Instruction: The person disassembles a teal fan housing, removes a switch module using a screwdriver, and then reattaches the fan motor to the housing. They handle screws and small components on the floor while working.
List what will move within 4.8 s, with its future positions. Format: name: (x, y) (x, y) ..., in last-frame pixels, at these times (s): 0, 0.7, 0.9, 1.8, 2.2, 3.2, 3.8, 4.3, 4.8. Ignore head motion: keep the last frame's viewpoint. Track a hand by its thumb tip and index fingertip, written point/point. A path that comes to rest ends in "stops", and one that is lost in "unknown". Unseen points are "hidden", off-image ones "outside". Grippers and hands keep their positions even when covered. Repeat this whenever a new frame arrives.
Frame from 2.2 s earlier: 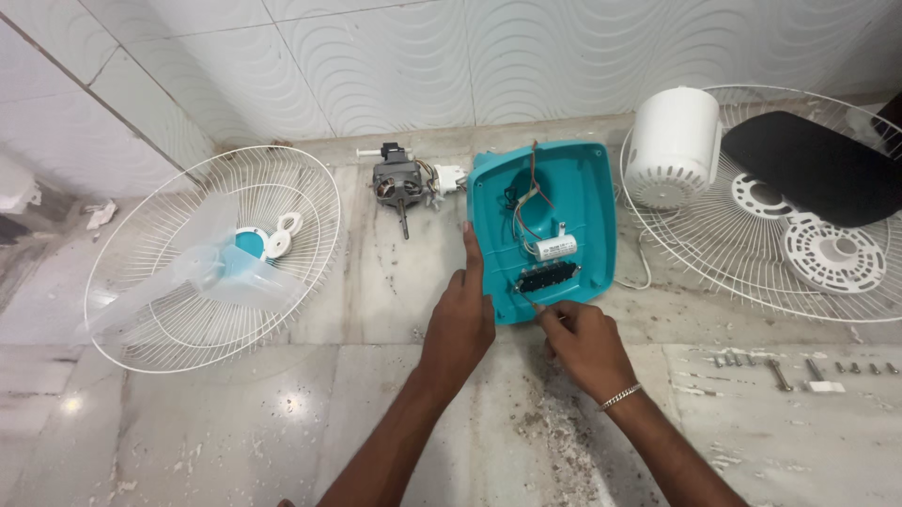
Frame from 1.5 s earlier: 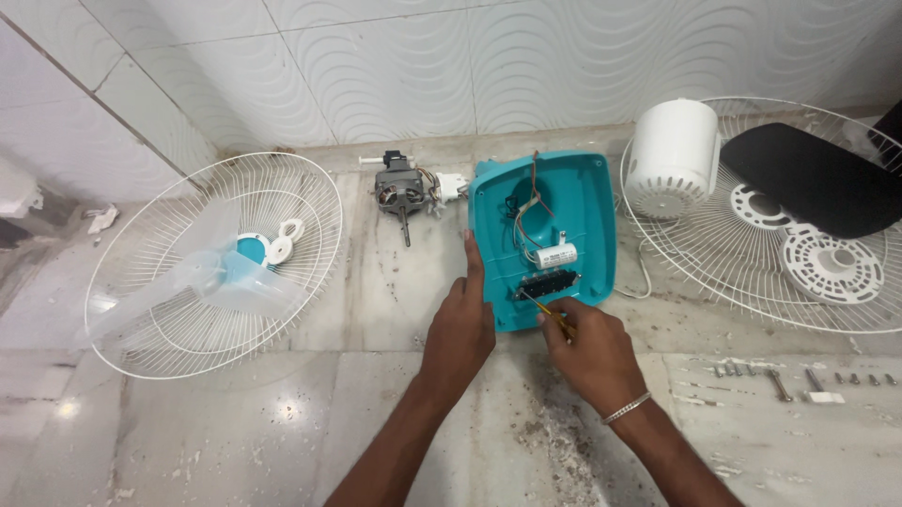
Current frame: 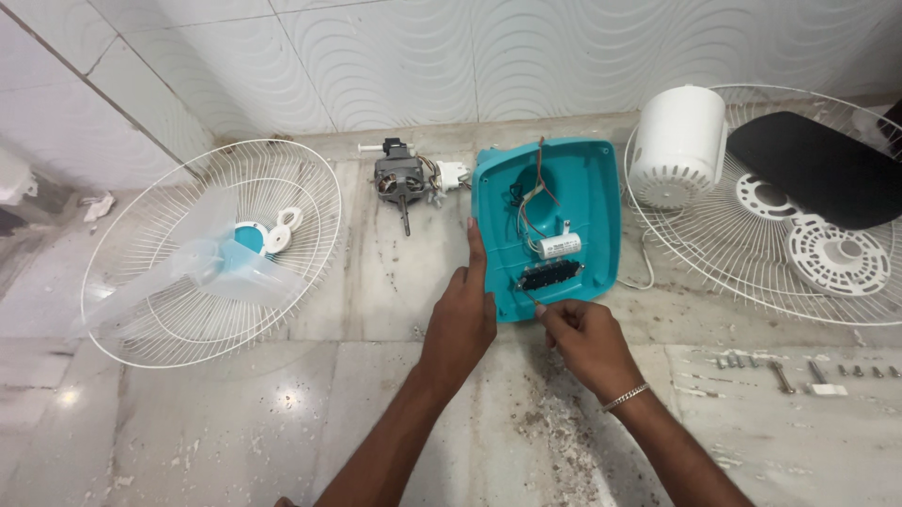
right hand: (538, 307)/(542, 332) (554, 334)/(547, 303) (553, 323)/(547, 304) (535, 311)/(540, 331) (537, 313)/(540, 333) (541, 312)/(554, 307) (541, 311)/(551, 316) (550, 317)/(550, 301) (546, 301)/(544, 326)

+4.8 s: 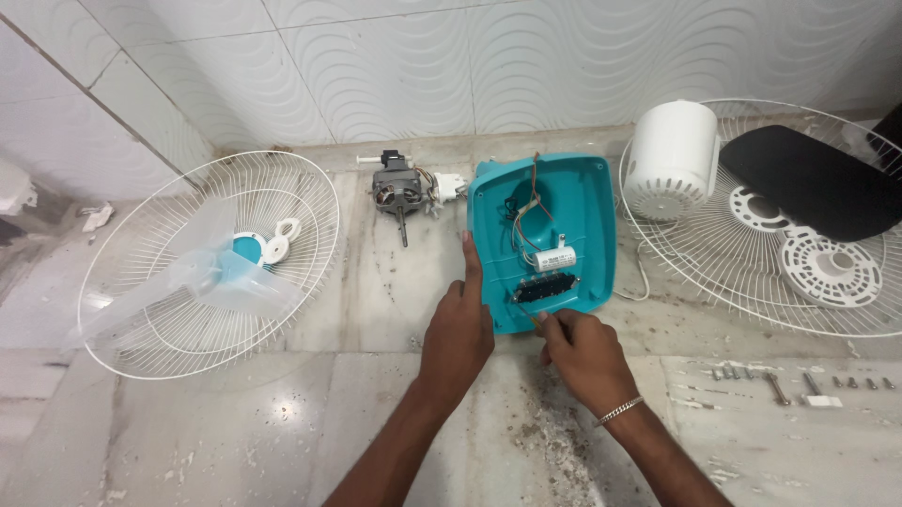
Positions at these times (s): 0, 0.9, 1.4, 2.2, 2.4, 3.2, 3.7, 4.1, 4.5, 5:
yellow-handled screwdriver: (543, 324) (541, 325) (586, 350) hidden hidden hidden hidden (579, 397) (570, 379) (542, 335)
right hand: (542, 313)/(541, 338) (533, 324)/(546, 326) (576, 361)/(596, 358) (517, 323)/(531, 309) (510, 304)/(524, 297) (513, 312)/(517, 307) (513, 316)/(518, 299) (552, 352)/(573, 343) (559, 383)/(578, 378) (543, 343)/(546, 338)

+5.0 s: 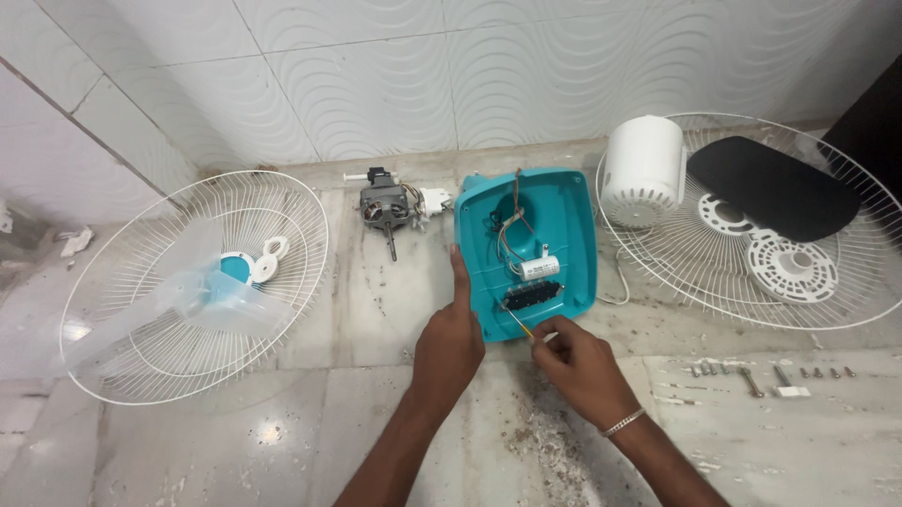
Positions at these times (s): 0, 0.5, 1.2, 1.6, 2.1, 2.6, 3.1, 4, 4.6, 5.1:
yellow-handled screwdriver: (533, 337) (533, 340) (531, 339) (530, 334) (530, 339) (550, 336) (575, 382) (551, 395) stops
small metal screw: (503, 304) (503, 304) (503, 304) (503, 304) (503, 304) (503, 304) (503, 304) (504, 298) (541, 312) (548, 321)
right hand: (534, 345)/(537, 340) (533, 348)/(538, 339) (526, 342)/(529, 333) (531, 333)/(540, 339) (525, 342)/(532, 345) (549, 346)/(561, 328) (565, 385)/(583, 372) (505, 301)/(508, 320) (542, 311)/(547, 312) (523, 316)/(535, 318)

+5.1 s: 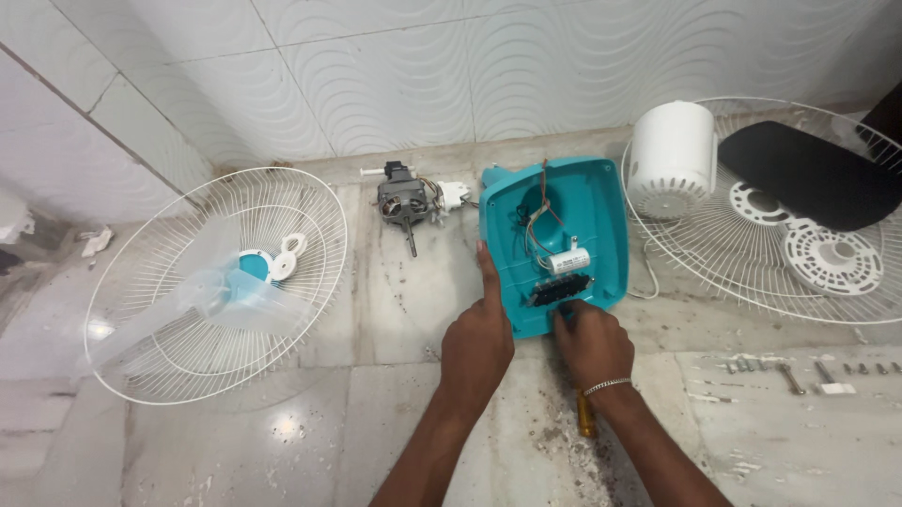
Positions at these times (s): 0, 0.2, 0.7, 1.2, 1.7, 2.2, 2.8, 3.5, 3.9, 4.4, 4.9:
teal fan base housing: (554, 246) (555, 247) (560, 251) (552, 249) (555, 249) (557, 251) (560, 250) (554, 250) (544, 252) (535, 255) (536, 256)
yellow-handled screwdriver: (584, 406) (584, 406) (584, 406) (584, 406) (584, 406) (584, 406) (584, 406) (584, 406) (584, 406) (580, 390) (614, 330)
small metal screw: (580, 320) (584, 323) (592, 331) (772, 347) (763, 373) (769, 379) (773, 380) hidden hidden hidden hidden
left hand: (497, 315)/(474, 250) (495, 319)/(475, 250) (506, 317)/(480, 254) (501, 316)/(473, 250) (504, 315)/(474, 249) (506, 316)/(475, 251) (508, 316)/(477, 251) (502, 314)/(471, 252) (481, 319)/(460, 250) (477, 317)/(447, 247) (475, 319)/(449, 249)
right hand: (554, 315)/(564, 317) (554, 313)/(562, 315) (593, 336)/(592, 335) (771, 355)/(773, 348) (774, 391)/(768, 377) (770, 391)/(774, 385) (772, 391)/(778, 384) (682, 361)/(692, 358) (590, 350)/(609, 360) (581, 405)/(591, 393) (611, 339)/(611, 331)

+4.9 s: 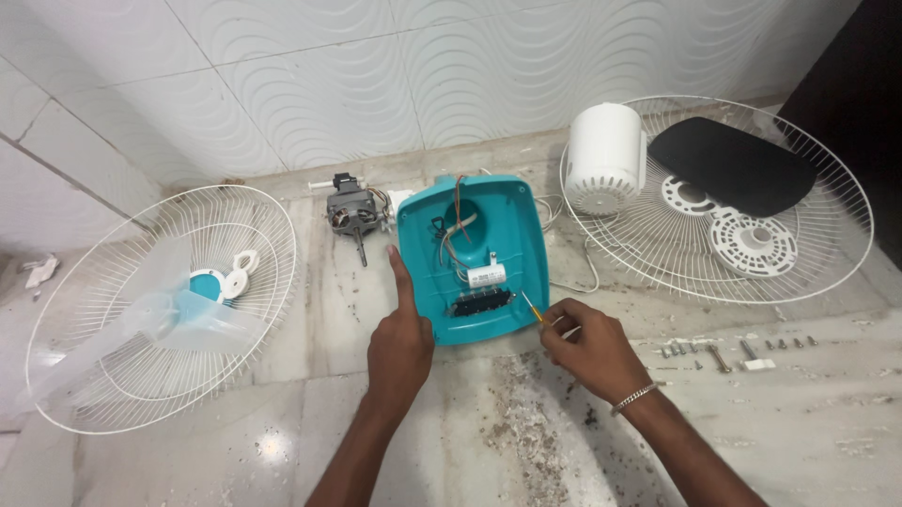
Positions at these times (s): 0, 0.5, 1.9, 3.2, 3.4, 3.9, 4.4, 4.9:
left hand: (417, 322)/(386, 255) (418, 312)/(393, 252) (451, 324)/(446, 290) (449, 314)/(457, 306) (451, 311)/(457, 299) (453, 314)/(451, 290) (453, 316)/(451, 301) (453, 318)/(465, 301)
right hand: (544, 333)/(546, 325) (546, 336)/(550, 327) (548, 329)/(558, 316) (544, 335)/(551, 323) (542, 336)/(550, 324) (540, 330)/(547, 315) (539, 326)/(529, 332) (533, 325)/(522, 325)

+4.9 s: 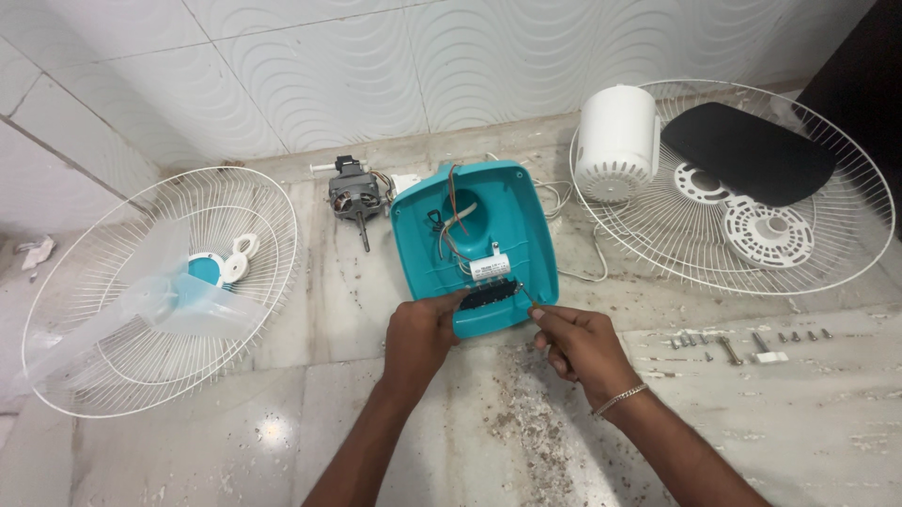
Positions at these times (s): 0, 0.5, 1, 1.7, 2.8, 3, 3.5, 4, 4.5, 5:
left hand: (455, 307)/(468, 289) (446, 318)/(466, 288) (444, 314)/(466, 288) (443, 313)/(465, 287) (444, 312)/(466, 288) (443, 315)/(467, 288) (441, 313)/(464, 286) (441, 283)/(432, 281) (461, 299)/(435, 279) (460, 305)/(435, 281)
right hand: (538, 315)/(526, 315) (536, 318)/(536, 308) (545, 309)/(529, 316) (548, 309)/(532, 312) (527, 312)/(518, 317) (529, 310)/(519, 310) (535, 316)/(536, 301) (544, 304)/(545, 301) (543, 303)/(544, 299) (539, 310)/(535, 317)

